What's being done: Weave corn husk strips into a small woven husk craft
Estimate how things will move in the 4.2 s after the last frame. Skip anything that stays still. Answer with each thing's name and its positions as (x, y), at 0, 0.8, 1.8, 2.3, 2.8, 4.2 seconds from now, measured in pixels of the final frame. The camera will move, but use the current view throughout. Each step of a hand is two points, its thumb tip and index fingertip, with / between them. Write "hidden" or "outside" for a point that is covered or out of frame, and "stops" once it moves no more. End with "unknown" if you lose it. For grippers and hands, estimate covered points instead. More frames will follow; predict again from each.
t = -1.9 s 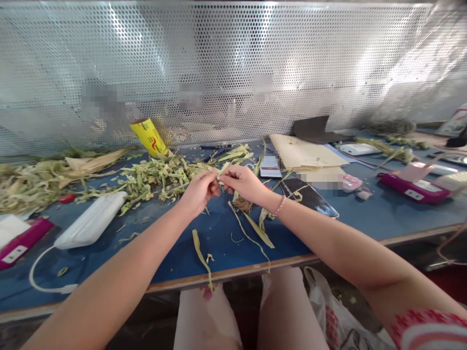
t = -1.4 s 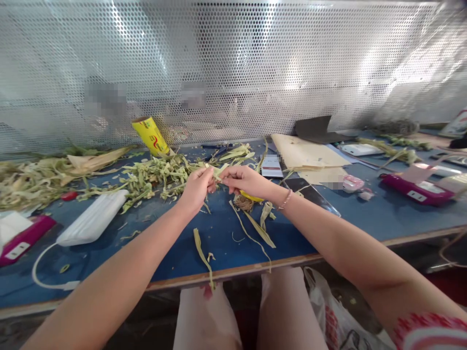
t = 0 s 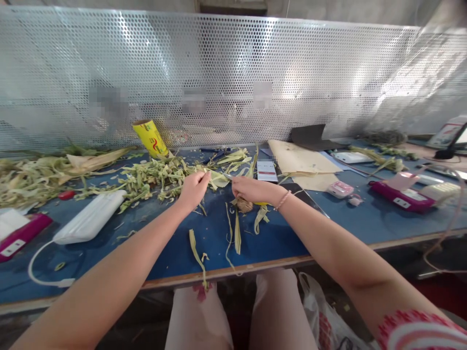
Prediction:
small rolled corn husk piece: (207, 175) (220, 180) (217, 181) hidden hidden (194, 173)
short pale corn husk scrap: hidden (228, 174) (223, 187) (199, 159) hidden hidden
left hand: (210, 174)/(201, 187) (224, 180)/(221, 179) (226, 181)/(219, 181) (193, 163)/(193, 166) unknown
right hand: (242, 193)/(238, 199) (230, 172)/(228, 167) (225, 177)/(223, 178) (240, 168)/(236, 168) (239, 181)/(230, 184) (232, 189)/(230, 191)

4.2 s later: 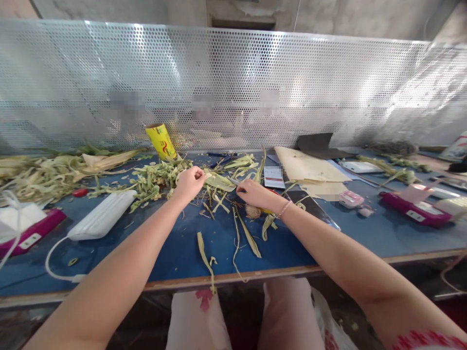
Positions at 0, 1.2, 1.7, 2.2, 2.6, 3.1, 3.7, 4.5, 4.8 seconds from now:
small rolled corn husk piece: (202, 175) (193, 175) (200, 170) (214, 175) (224, 177) (226, 177) stops
long corn husk strip with curled tip: hidden (237, 163) (231, 142) (218, 196) (218, 198) (219, 201) (226, 201) (222, 201) (227, 203)
left hand: (207, 176)/(203, 178) (191, 182)/(193, 181) (205, 172)/(200, 173) (220, 176)/(218, 181) (225, 181)/(227, 186) (226, 182)/(226, 183) (226, 181)/(224, 181) (231, 180)/(226, 182) (231, 182)/(226, 183)
right hand: (239, 193)/(237, 195) (237, 169)/(235, 169) (230, 156)/(229, 151) (220, 185)/(228, 184) (226, 177)/(228, 181) (226, 178)/(230, 183) stops

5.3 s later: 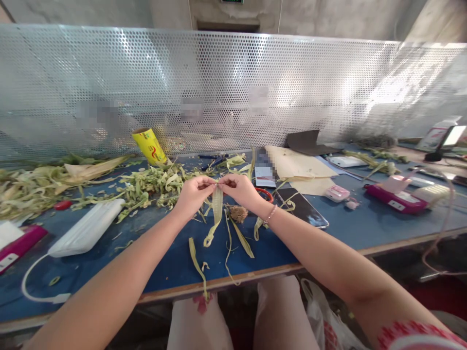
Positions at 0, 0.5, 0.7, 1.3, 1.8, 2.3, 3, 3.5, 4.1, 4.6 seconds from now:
long corn husk strip with curled tip: (217, 208) (219, 210) (219, 209) (226, 211) (229, 210) (224, 208) (205, 197) (214, 205) (220, 209) (220, 209)

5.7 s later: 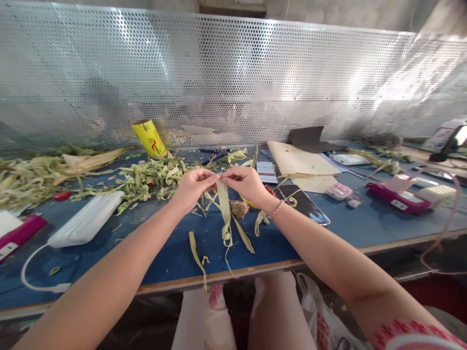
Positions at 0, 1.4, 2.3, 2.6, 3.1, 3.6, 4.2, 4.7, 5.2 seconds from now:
long corn husk strip with curled tip: (225, 204) (216, 206) (234, 204) (247, 198) (233, 213) (222, 207) (221, 208) (224, 200) (229, 203)
left hand: (222, 177)/(218, 179) (222, 180)/(220, 181) (226, 181)/(225, 186) (223, 181)/(224, 188) (227, 187)/(225, 195) (222, 186)/(224, 188) (223, 186)/(226, 188) (222, 185)/(225, 189) (224, 187)/(223, 191)
right hand: (222, 179)/(219, 180) (223, 180)/(219, 183) (227, 179)/(223, 185) (227, 183)/(221, 186) (228, 183)/(221, 186) (225, 183)/(223, 185) (224, 183)/(227, 187) (225, 185)/(223, 187) (228, 185)/(223, 187)

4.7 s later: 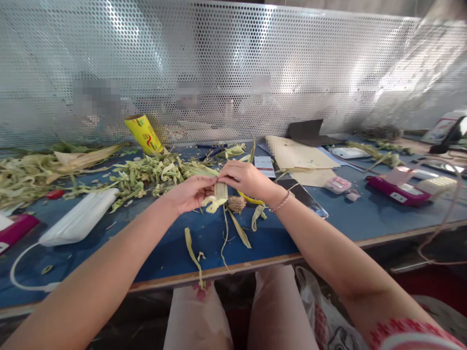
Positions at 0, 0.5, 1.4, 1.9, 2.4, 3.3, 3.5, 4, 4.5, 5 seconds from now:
long corn husk strip with curled tip: (220, 195) (224, 198) (236, 196) (240, 191) (232, 193) (225, 200) stops
left hand: (217, 180)/(220, 184) (219, 182)/(218, 186) (218, 177)/(217, 186) (218, 182)/(217, 186) (221, 184)/(220, 187) (217, 186)/(216, 195) (216, 184)/(216, 193) (220, 182)/(218, 183) (219, 180)/(221, 182) (217, 178)/(220, 180)

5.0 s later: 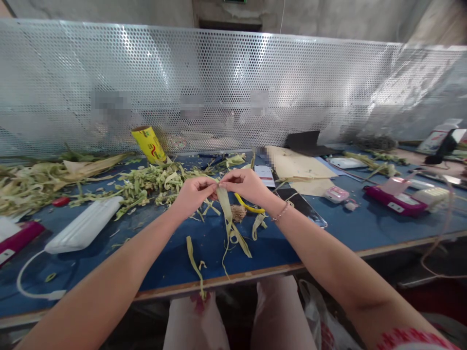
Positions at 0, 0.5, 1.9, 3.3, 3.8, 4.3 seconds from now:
long corn husk strip with curled tip: (225, 207) (227, 207) (224, 202) (225, 199) (227, 196) (221, 189)
right hand: (221, 186)/(220, 187) (221, 187)/(221, 187) (221, 186)/(222, 186) (221, 186)/(221, 185) (221, 186)/(218, 183) (220, 193)/(210, 180)

